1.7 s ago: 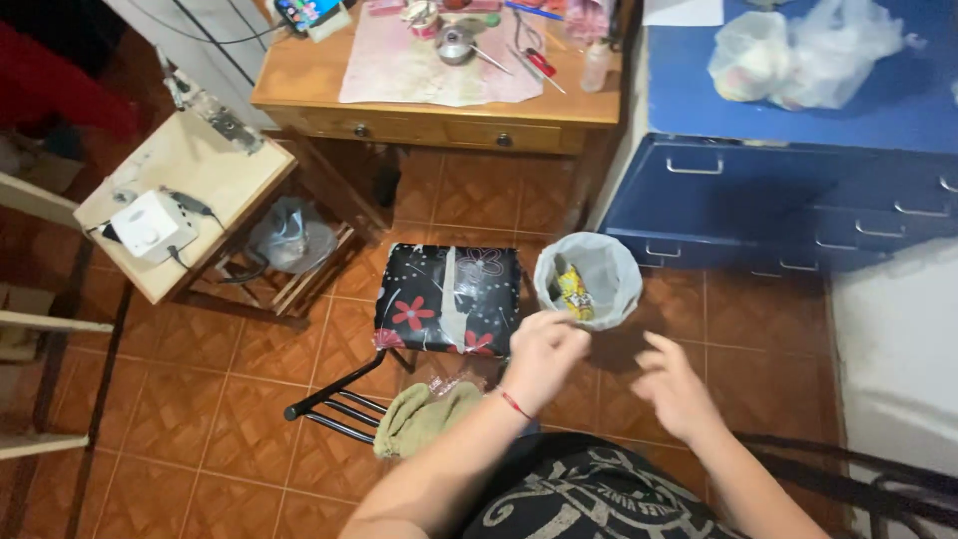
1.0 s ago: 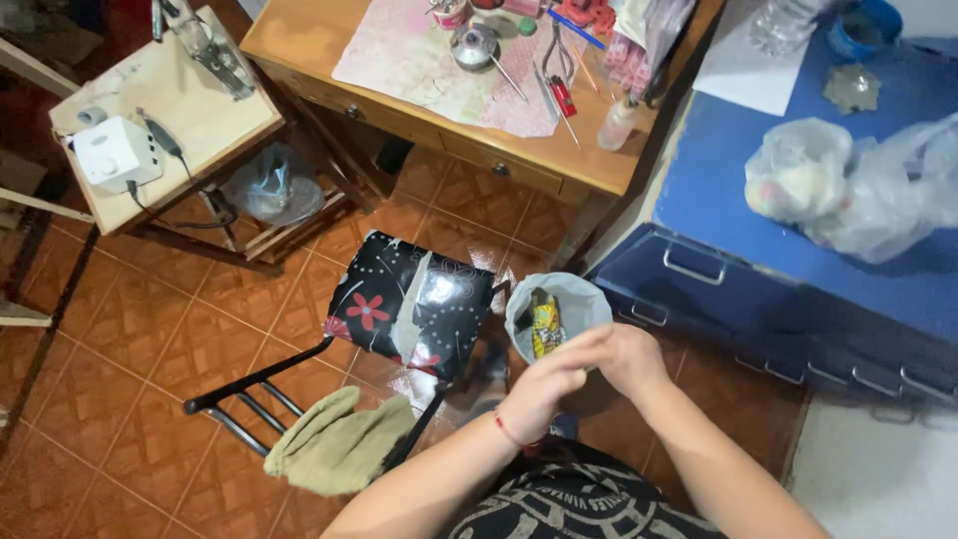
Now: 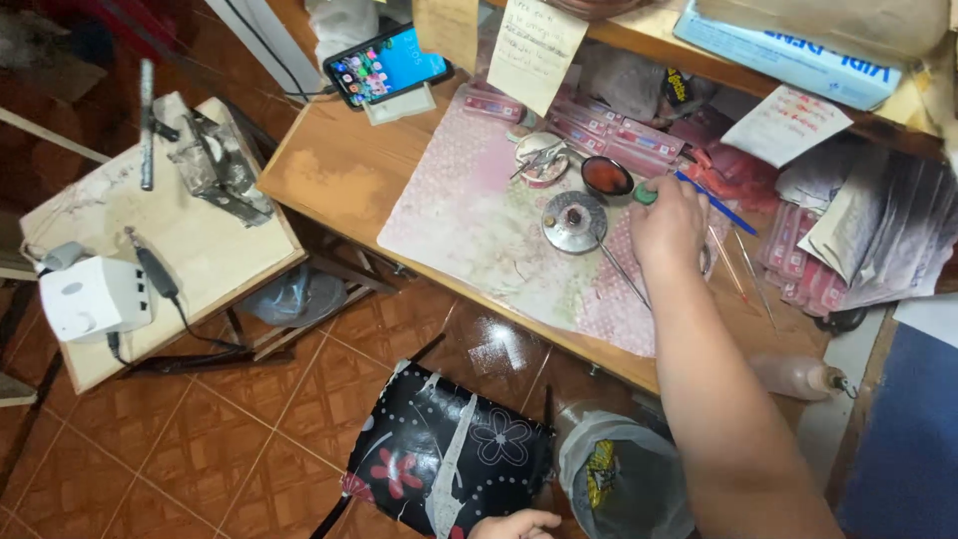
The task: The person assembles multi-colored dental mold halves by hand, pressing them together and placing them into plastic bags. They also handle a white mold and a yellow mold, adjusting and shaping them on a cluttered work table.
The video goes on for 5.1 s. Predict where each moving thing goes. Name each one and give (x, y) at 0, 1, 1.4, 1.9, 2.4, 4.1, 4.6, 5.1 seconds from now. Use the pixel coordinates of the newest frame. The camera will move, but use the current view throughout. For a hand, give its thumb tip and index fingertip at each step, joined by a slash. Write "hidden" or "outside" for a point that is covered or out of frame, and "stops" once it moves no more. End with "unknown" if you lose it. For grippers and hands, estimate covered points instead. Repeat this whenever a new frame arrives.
small green burner cap: (645, 193) (581, 223) stops
left hand: (550, 536)/(561, 517) (571, 524)/(582, 506) outside outside outside unknown
right hand: (643, 208)/(648, 189) (598, 405)/(593, 399) (710, 495)/(711, 485) outside outside (924, 480)/outside outside outside

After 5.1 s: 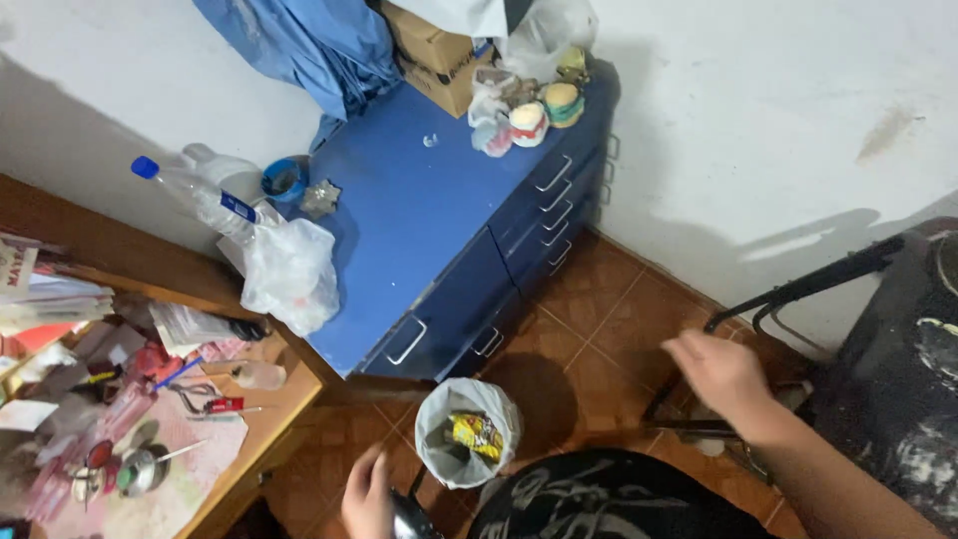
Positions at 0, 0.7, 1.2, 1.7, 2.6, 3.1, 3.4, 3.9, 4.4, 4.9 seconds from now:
small clear plastic bag with rolled rim: (489, 120) (489, 120) (487, 137) (463, 123) outside outside outside outside outside outside
blue dental mold with red wax: (486, 139) (486, 139) (491, 157) hidden hidden hidden hidden hidden (940, 508) outside
left hand: (388, 448)/(386, 438) (505, 218)/(503, 212) (481, 129)/(469, 130) (453, 127)/(453, 128) outside outside outside (945, 490)/outside outside outside
right hand: (668, 351)/(683, 365) (864, 441)/(873, 438) unknown

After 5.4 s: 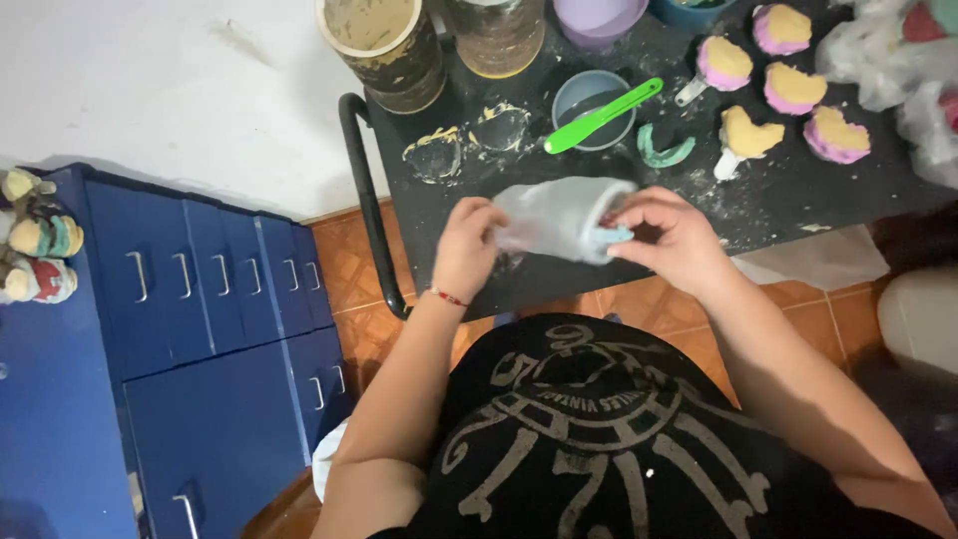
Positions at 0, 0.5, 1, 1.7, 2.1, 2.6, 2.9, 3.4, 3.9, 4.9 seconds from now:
small clear plastic bag with rolled rim: (560, 219) (523, 209) (519, 212) (527, 190) (473, 149) stops
blue dental mold with red wax: (612, 234) (655, 224) (659, 227) (659, 227) (659, 227) (659, 227) (659, 227) (659, 227) (656, 235) (572, 235)
curved red wax bite piece: hidden hidden hidden (554, 185) (627, 197) (693, 209) (698, 215) (703, 237) (602, 189) (602, 187)
left hand: (485, 231)/(500, 225) (459, 241)/(472, 223) (462, 239)/(472, 218) (459, 210)/(474, 183) (426, 189)/(435, 153) (584, 238)/(616, 227) (585, 232)/(612, 215) (649, 226)/(651, 210) (590, 192)/(581, 184) (570, 243)/(564, 217)
right hand: (607, 252)/(620, 225) (672, 241)/(667, 230) (523, 222)/(498, 221) (557, 197)/(560, 193) (637, 205)/(640, 208) (715, 207)/(707, 199) (712, 212)/(709, 196) (709, 240)/(727, 217) (644, 225)/(643, 218) (637, 229)/(665, 162)

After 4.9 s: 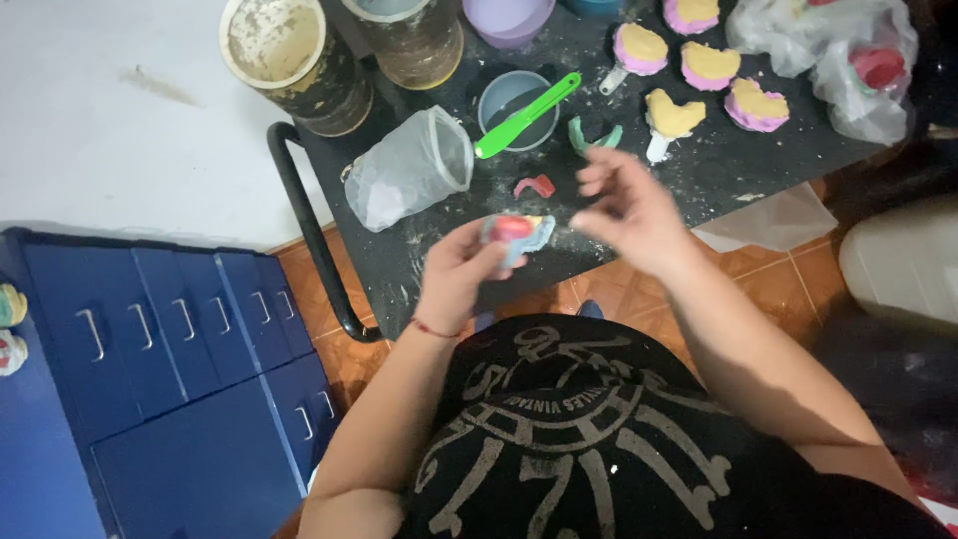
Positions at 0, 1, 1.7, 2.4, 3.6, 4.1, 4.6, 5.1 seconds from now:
blue dental mold with red wax: (509, 238) (470, 283) (490, 286) (496, 282) (492, 279) (496, 282) (497, 282) (475, 272)
curved red wax bite piece: (534, 186) (558, 223) (511, 237) (519, 241) (511, 234) (516, 238) (520, 242) (564, 257)
blue dental mold with yellow base: (537, 229) (537, 229) (520, 232) (524, 235) (521, 232) (520, 236) (522, 236) (569, 245)
left hand: (509, 246)/(503, 220) (474, 294)/(468, 270) (485, 300)/(499, 278) (488, 296)/(508, 278) (478, 288)/(487, 280) (487, 282)/(486, 274) (491, 293)/(492, 266) (475, 287)/(484, 260)
right hand: (574, 223)/(591, 154) (561, 207)/(558, 189) (524, 238)/(530, 233) (546, 254)/(540, 237) (526, 250)/(532, 247) (526, 241)/(531, 228) (522, 265)/(543, 219) (555, 272)/(594, 222)

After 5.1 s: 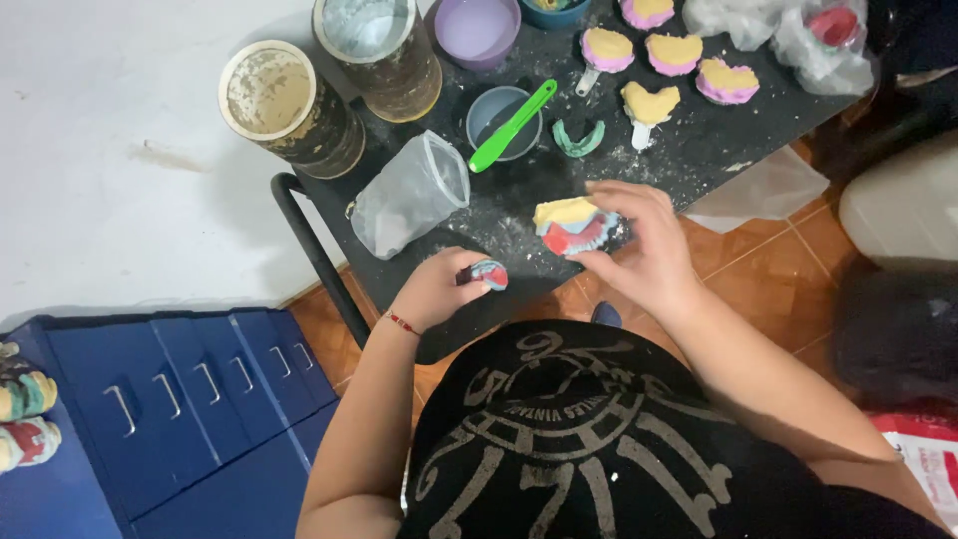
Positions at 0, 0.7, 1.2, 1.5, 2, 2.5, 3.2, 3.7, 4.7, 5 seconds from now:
blue dental mold with red wax: (488, 274) (505, 256) (506, 255) (494, 239) (582, 217) (607, 227) (609, 233) (615, 230) (615, 223) (624, 235)
curved red wax bite piece: (572, 238) (629, 256) (634, 265) (618, 237) hidden hidden hidden hidden hidden hidden
blue dental mold with yellow base: (575, 226) (628, 242) (636, 253) (618, 221) (607, 247) (618, 253) (628, 257) (635, 258) (618, 256) (620, 272)
left hand: (490, 290)/(495, 263) (508, 270)/(510, 240) (507, 271)/(507, 240) (483, 245)/(494, 216) (566, 256)/(578, 181) (578, 256)/(603, 192) (587, 273)/(602, 218) (599, 272)/(626, 208) (637, 316)/(622, 174) (618, 249)/(640, 187)
right hand: (566, 255)/(594, 199) (619, 267)/(679, 214) (637, 262)/(692, 245) (617, 274)/(654, 180) (599, 293)/(614, 194) (601, 287)/(639, 206) (610, 299)/(667, 219) (628, 295)/(657, 209) (659, 232)/(627, 206) (661, 254)/(617, 208)

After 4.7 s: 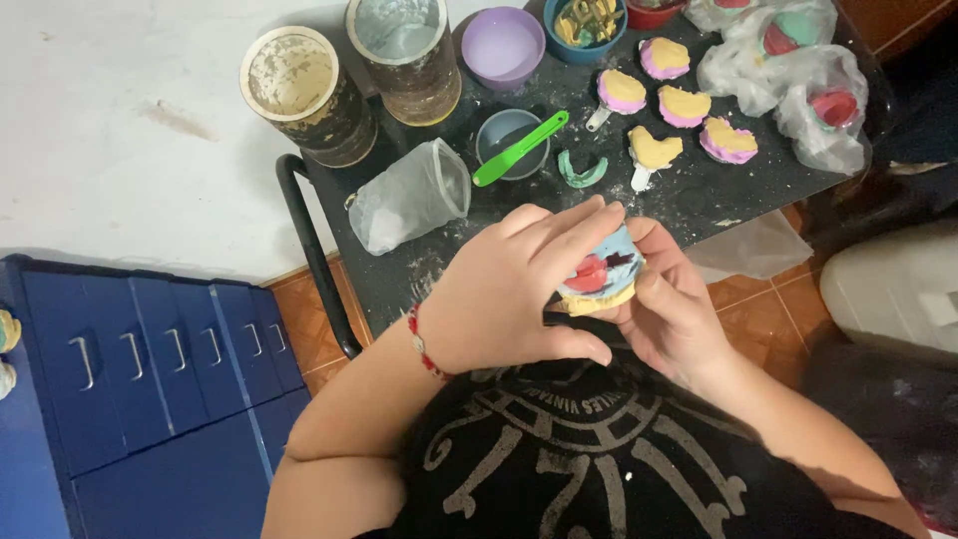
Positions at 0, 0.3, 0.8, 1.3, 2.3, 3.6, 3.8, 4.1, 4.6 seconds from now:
blue dental mold with red wax: (603, 259) (610, 271) (612, 290) (613, 271) (600, 291) (581, 255) (579, 253) (585, 251) (597, 254)
blue dental mold with yellow base: (602, 290) (601, 306) (602, 318) (623, 306) (622, 320) (602, 286) (603, 285) (604, 283) (612, 283)
left hand: (611, 350)/(617, 214) (602, 284)/(631, 229) (594, 293)/(628, 252) (602, 289)/(602, 265) (577, 345)/(606, 286) (579, 270)/(590, 227) (573, 268)/(586, 222) (583, 268)/(590, 223) (592, 274)/(607, 234)
right hand: (643, 274)/(617, 244) (641, 296)/(608, 245) (630, 326)/(623, 262) (599, 354)/(671, 278) (590, 366)/(659, 292) (576, 313)/(620, 265) (576, 316)/(622, 266) (577, 309)/(621, 267) (583, 315)/(629, 259)

